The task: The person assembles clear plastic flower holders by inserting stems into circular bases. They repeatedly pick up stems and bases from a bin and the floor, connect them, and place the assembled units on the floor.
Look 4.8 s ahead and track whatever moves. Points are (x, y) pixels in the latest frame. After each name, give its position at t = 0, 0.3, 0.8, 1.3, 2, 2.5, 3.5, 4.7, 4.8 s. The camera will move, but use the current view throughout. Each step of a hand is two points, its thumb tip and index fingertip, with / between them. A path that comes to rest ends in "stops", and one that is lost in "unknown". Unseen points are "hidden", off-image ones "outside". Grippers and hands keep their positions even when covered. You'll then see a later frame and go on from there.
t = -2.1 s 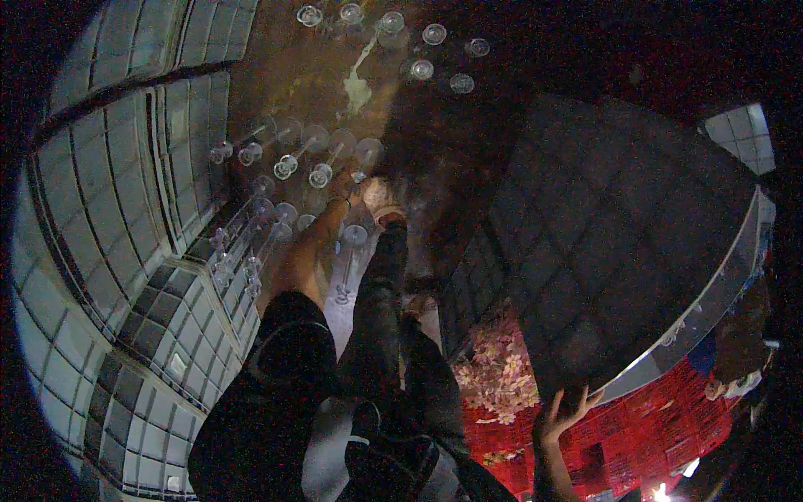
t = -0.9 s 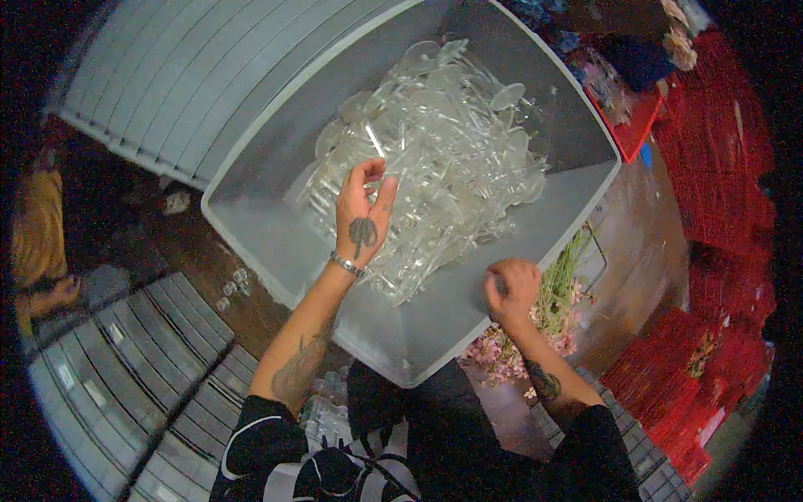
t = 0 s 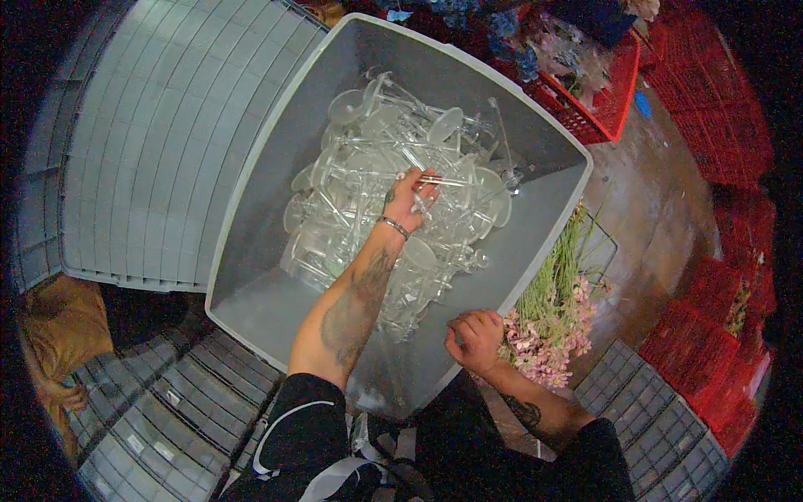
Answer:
tall clear plastic holder: (401, 157) (360, 144) (306, 251) (369, 287) (302, 313) (275, 342) (301, 313) stops
short clear plastic holder: hidden (402, 218) (277, 325) (355, 379) (311, 403) (288, 415) hidden hidden hidden
left hand: (416, 168)/(424, 172) (414, 182)/(411, 177) (348, 311)/(333, 277) (385, 357)/(362, 322) (341, 356)/(342, 351) (320, 355)/(320, 354) (337, 348)/(329, 351) stops
right hand: (454, 330)/(453, 326) (453, 329)/(453, 325) (446, 329)/(448, 321) (367, 300)/(353, 294) (396, 186)/(398, 177) (379, 207)/(388, 190) (380, 205)/(387, 192) (385, 208)/(391, 204) (387, 208)/(394, 202)

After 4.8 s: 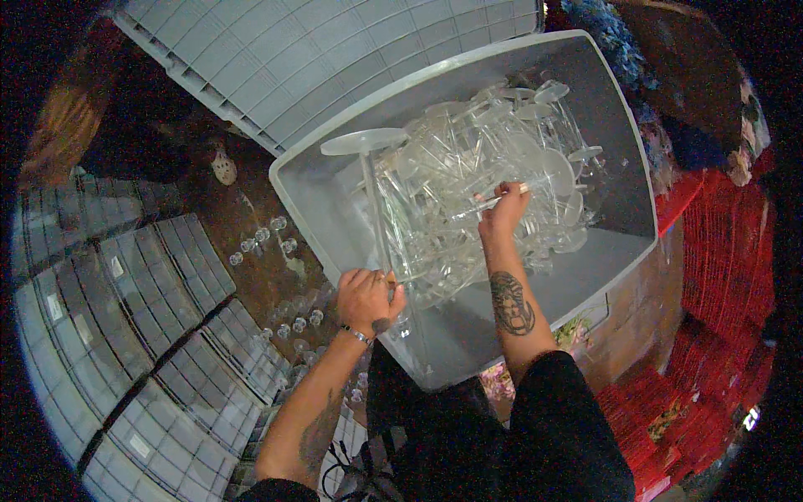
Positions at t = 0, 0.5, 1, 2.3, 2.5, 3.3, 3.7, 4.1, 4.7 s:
tall clear plastic holder: (380, 230) (384, 231) (384, 231) (339, 364) (342, 354) (341, 327) (329, 323) (346, 321) (356, 320)
short clear plastic holder: hidden hidden hidden (304, 342) (325, 350) (336, 343) (324, 346) (338, 347) (343, 346)
short clear plastic holder: (506, 196) (510, 194) (503, 192) (357, 343) (360, 342) (358, 329) (347, 331) (360, 331) (364, 334)
left hand: (398, 286)/(385, 284) (402, 287)/(389, 284) (399, 289)/(389, 285) (342, 372)/(335, 354) (361, 379)/(361, 350) (351, 367)/(357, 352) (349, 389)/(355, 372) (355, 391)/(359, 376) (355, 391)/(358, 370)
right hand: (506, 183)/(510, 182) (514, 180)/(515, 180) (502, 178)/(503, 178) (336, 371)/(326, 364) (335, 370)/(331, 368) (344, 342)/(340, 334) (325, 331)/(325, 331) (340, 324)/(344, 336) (340, 317)/(347, 320)

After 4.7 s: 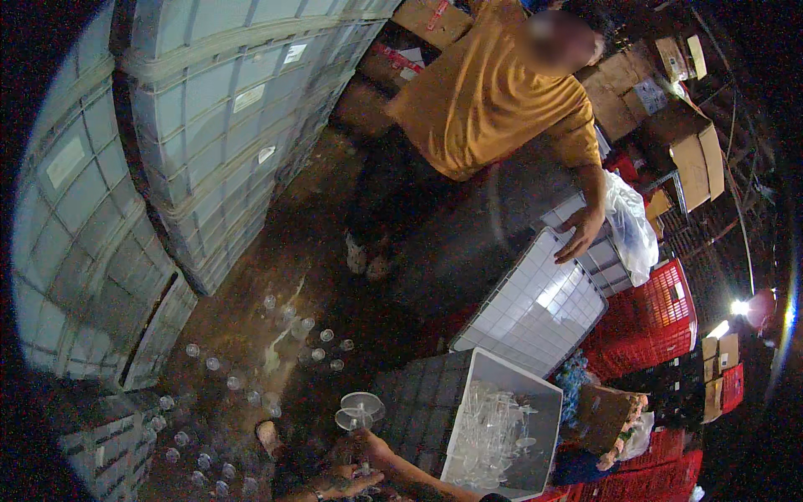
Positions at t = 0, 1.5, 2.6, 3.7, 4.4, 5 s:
tall clear plastic holder: (364, 439) (401, 409) (393, 406) (395, 412) (390, 398) (362, 416)
short clear plastic holder: (354, 447) (285, 338) (287, 336) (283, 336) (286, 329) (286, 329)
short clear plastic holder: (361, 452) (294, 346) (302, 344) stops
left hand: (370, 480)/(370, 469) (278, 344)/(288, 347) (280, 342)/(284, 345) (267, 338)/(281, 343) (315, 367)/(325, 377) (359, 391)/(366, 400)
right hand: (358, 428)/(347, 433) (407, 415)/(405, 410) (398, 416)/(393, 412) (398, 422)/(394, 417) (387, 413)/(379, 399) (368, 471)/(370, 444)

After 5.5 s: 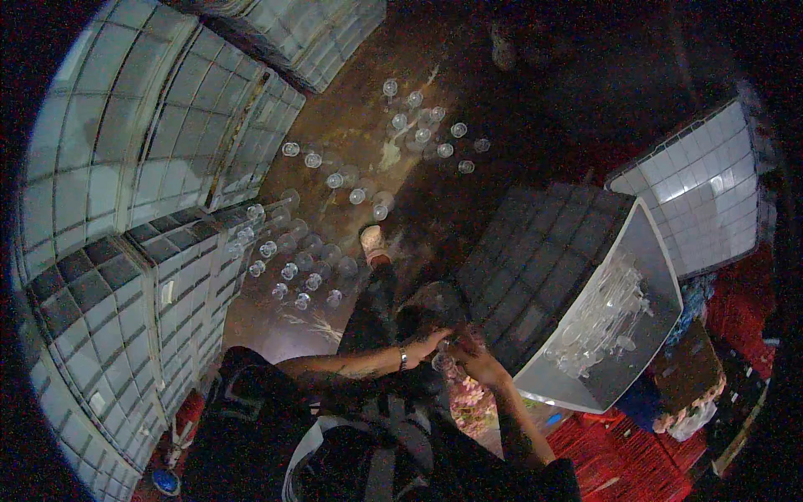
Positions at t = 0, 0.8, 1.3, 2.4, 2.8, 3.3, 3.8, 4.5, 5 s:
tall clear plastic holder: (442, 336) (331, 254) (284, 225) (275, 245) (275, 242) hidden hidden hidden hidden
left hand: (452, 333)/(454, 332) (347, 242)/(352, 248) (302, 205)/(298, 208) (298, 237)/(286, 232) (296, 236)/(282, 227) (310, 231)/(299, 220) (568, 288)/(576, 267) (590, 336)/(597, 337) (588, 322)/(585, 318)
right hand: (451, 358)/(454, 335) (546, 336)/(585, 328) (546, 345)/(588, 337) (548, 340)/(589, 334) (554, 345)/(594, 339) (528, 341)/(571, 339) (545, 358)/(552, 351) (561, 373)/(565, 371) (563, 372)/(567, 372)

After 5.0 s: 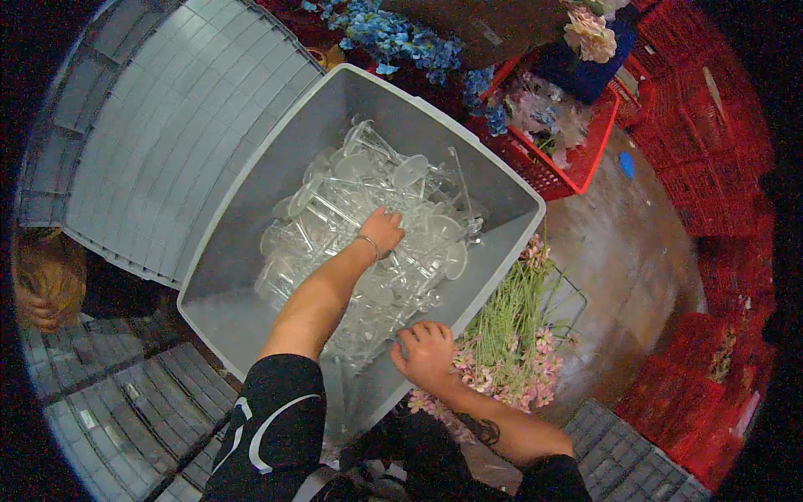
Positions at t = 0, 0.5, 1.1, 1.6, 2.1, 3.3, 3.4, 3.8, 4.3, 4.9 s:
tall clear plastic holder: (370, 221) (343, 232) (256, 358) (215, 429) (242, 434) (326, 449) (341, 455) (347, 448) (343, 454) (328, 462)
tall clear plastic holder: hidden (373, 253) (267, 351) (230, 411) (265, 429) (344, 394) (342, 400) (348, 396) (338, 406) (335, 409)
tall clear plastic holder: hidden (369, 261) (246, 356) (242, 423) (285, 441) (351, 398) (349, 404) (357, 403) (348, 415) (341, 416)
left hand: (394, 237)/(394, 235) (377, 265)/(374, 262) (274, 353)/(273, 340) (216, 395)/(229, 381) (252, 418)/(258, 402) (339, 441)/(356, 433) (345, 447)/(359, 441) (346, 440)/(346, 441) (342, 440)/(335, 441) (327, 443)/(314, 448)
right hand: (397, 346)/(402, 336) (397, 342)/(403, 334) (407, 333)/(413, 325) (317, 408)/(311, 389) (314, 467)/(296, 435) (364, 409)/(356, 395) (355, 414)/(358, 404) (364, 413)/(368, 404) (351, 429)/(357, 412) (350, 431)/(351, 412)

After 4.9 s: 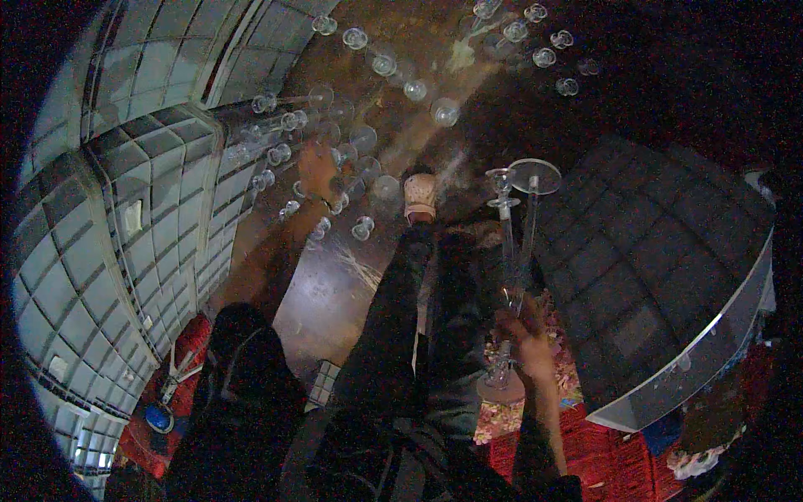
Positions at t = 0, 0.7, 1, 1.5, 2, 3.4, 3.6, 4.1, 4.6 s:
tall clear plastic holder: (522, 270) (478, 280) (423, 269) (353, 185) (341, 176) hidden hidden hidden hidden
tall clear plastic holder: (509, 279) (476, 296) (508, 315) (524, 299) (518, 300) (427, 178) (415, 174) (405, 178) (388, 178)
left hand: (349, 164)/(330, 140) (472, 310)/(475, 305) (420, 291)/(418, 291) (373, 196)/(364, 186) (361, 180)/(352, 172) (381, 144)/(378, 142) (385, 161)/(380, 152) (412, 186)/(388, 172) (414, 196)/(392, 178)
right hand: (504, 316)/(514, 293) (460, 339)/(481, 293) (485, 333)/(501, 306) (516, 338)/(527, 314) (512, 332)/(519, 308) (648, 356)/(673, 339) (655, 379)/(690, 370) (631, 361)/(680, 361) (645, 365)/(687, 358)

